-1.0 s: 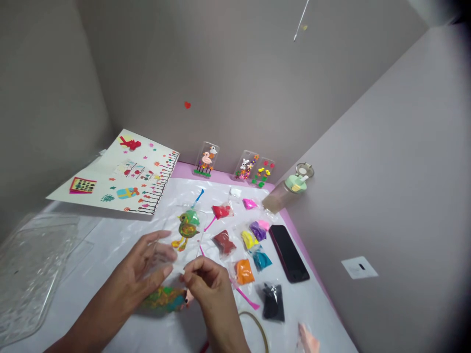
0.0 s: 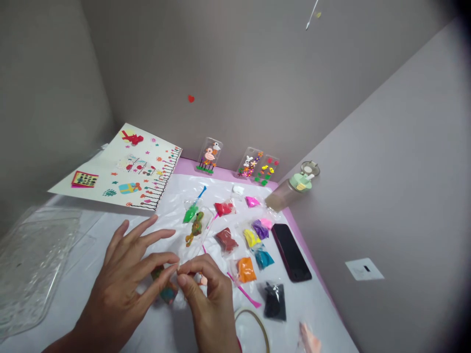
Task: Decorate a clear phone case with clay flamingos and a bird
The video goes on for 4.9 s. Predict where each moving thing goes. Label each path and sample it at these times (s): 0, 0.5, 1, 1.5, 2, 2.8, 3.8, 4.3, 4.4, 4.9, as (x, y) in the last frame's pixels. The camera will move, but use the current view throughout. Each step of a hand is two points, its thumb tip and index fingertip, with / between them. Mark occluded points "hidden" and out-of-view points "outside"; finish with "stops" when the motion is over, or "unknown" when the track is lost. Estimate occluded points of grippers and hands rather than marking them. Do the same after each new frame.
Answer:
clear phone case with green clay bird and multicolored clay strip: (185, 251) (187, 253) (180, 249) (176, 251) (172, 256) (162, 244) (161, 248) stops
pale pink clay flamingo with orange legs: (189, 296) (189, 296) (189, 296) (189, 296) (189, 296) (189, 296) (189, 296) (188, 309) (190, 308) (189, 305)
left hand: (167, 265)/(177, 264) (168, 266)/(180, 267) (167, 268)/(171, 265) (164, 267)/(162, 274) (120, 249)/(138, 243) (138, 246)/(154, 246) (144, 248)/(155, 249) stops
right hand: (178, 275)/(173, 280) (178, 274)/(172, 279) (177, 274)/(174, 279) (174, 274)/(173, 278) (185, 272)/(178, 278) (221, 276)/(211, 281) (192, 299)/(186, 307) (198, 301)/(191, 299) (191, 319)/(192, 310) (194, 309)/(193, 312)

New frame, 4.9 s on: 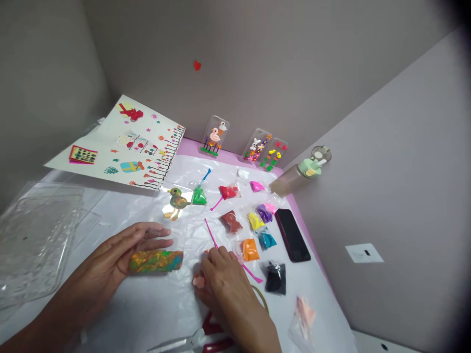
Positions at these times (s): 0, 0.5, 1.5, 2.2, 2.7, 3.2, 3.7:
clear phone case with green clay bird and multicolored clay strip: (167, 227) (171, 229) (186, 243) (187, 245) stops
pale pink clay flamingo with orange legs: (199, 280) (205, 261) (194, 256) (196, 257) (198, 258) stops
left hand: (150, 227)/(160, 229) (157, 233)/(164, 232) (168, 247)/(180, 251) unknown
right hand: (201, 283)/(200, 286) (208, 263)/(201, 264) (198, 251)/(195, 261) (206, 250)/(203, 253) (189, 261)/(204, 231) (187, 262)/(206, 244) (197, 254)/(202, 236)

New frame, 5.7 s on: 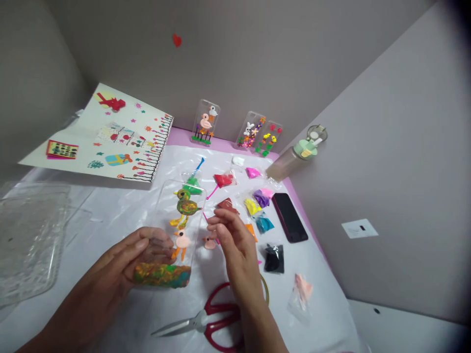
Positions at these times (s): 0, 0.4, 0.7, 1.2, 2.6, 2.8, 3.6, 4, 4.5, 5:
clear phone case with green clay bird and multicolored clay strip: (174, 232) (176, 234) (178, 231) (179, 234) (179, 233) (176, 235) (185, 222) (186, 222) (188, 226) (186, 226)
pale pink clay flamingo with orange legs: (182, 243) (184, 242) (183, 239) (181, 243) (184, 243) (181, 246) (189, 235) stops
left hand: (152, 251)/(160, 244) (150, 240)/(145, 227) (166, 252)/(169, 251) (156, 251)/(173, 251) (164, 245)/(162, 216) unknown
right hand: (213, 224)/(208, 216) (195, 229)/(185, 233) (194, 230)/(186, 232) (193, 231)/(183, 234) (197, 232)/(186, 235) (193, 234)/(184, 238) (202, 227)/(194, 227) (202, 230)/(194, 228) stops

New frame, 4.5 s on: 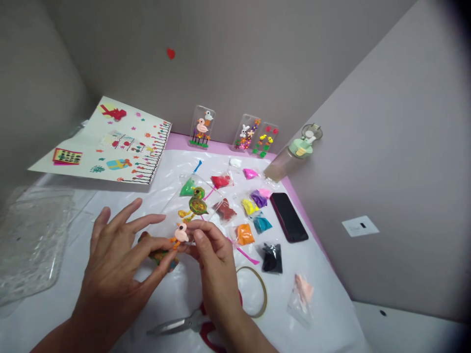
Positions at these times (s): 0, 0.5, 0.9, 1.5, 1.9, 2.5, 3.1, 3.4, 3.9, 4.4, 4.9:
left hand: (164, 247)/(173, 248) (160, 249)/(176, 248) (157, 243)/(172, 247) (165, 248)/(171, 246) (156, 242)/(155, 219) (177, 247)/(168, 224) (176, 247)/(167, 224) (169, 247)/(164, 227) (174, 242)/(171, 224) (165, 247)/(157, 226) (169, 241)/(162, 223)

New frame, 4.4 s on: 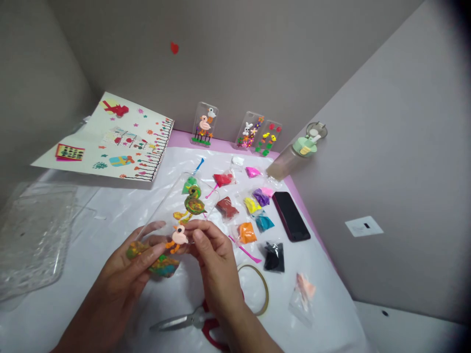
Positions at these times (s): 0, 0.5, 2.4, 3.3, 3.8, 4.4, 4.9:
clear phone case with green clay bird and multicolored clay strip: (175, 224) (175, 224) (172, 232) stops

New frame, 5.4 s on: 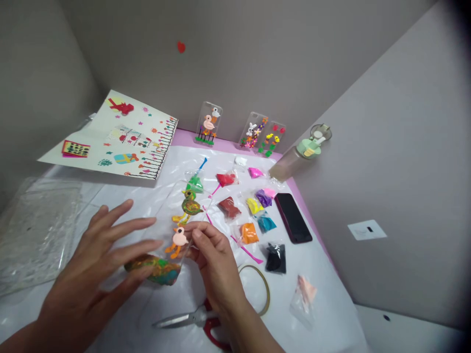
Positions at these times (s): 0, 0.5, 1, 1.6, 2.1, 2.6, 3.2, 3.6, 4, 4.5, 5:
clear phone case with green clay bird and multicolored clay strip: (173, 231) (172, 230) (174, 231) (162, 220) (164, 220) (165, 220) (164, 221) (143, 245) (159, 247) (156, 240) (156, 240)
pale pink clay flamingo with orange legs: (178, 239) (177, 240) (177, 241) (173, 228) (174, 229) (175, 229) (175, 231) (155, 244) (168, 247) (164, 243) (164, 243)
pink plastic sculpting tool: (247, 251) (247, 251) (247, 251) (247, 251) (247, 251) (247, 251) (247, 251) (247, 251) (241, 253) (206, 292) (145, 281)
left hand: (144, 255)/(162, 248) (166, 251)/(162, 225) (156, 238)/(152, 211) (148, 226)/(154, 227) (153, 225)/(156, 229) (150, 227)/(154, 230) (149, 229)/(153, 232) (128, 250)/(131, 241) (146, 254)/(145, 234) (138, 262)/(131, 250) (137, 264)/(141, 268)
right hand: (192, 228)/(183, 230) (190, 229)/(181, 231) (190, 230)/(182, 231) (162, 248)/(172, 245) (167, 244)/(176, 247) (162, 246)/(176, 246) (157, 256)/(169, 240) (248, 250)/(241, 257) (259, 260)/(251, 267) (201, 286)/(191, 301) (161, 279)/(144, 273)

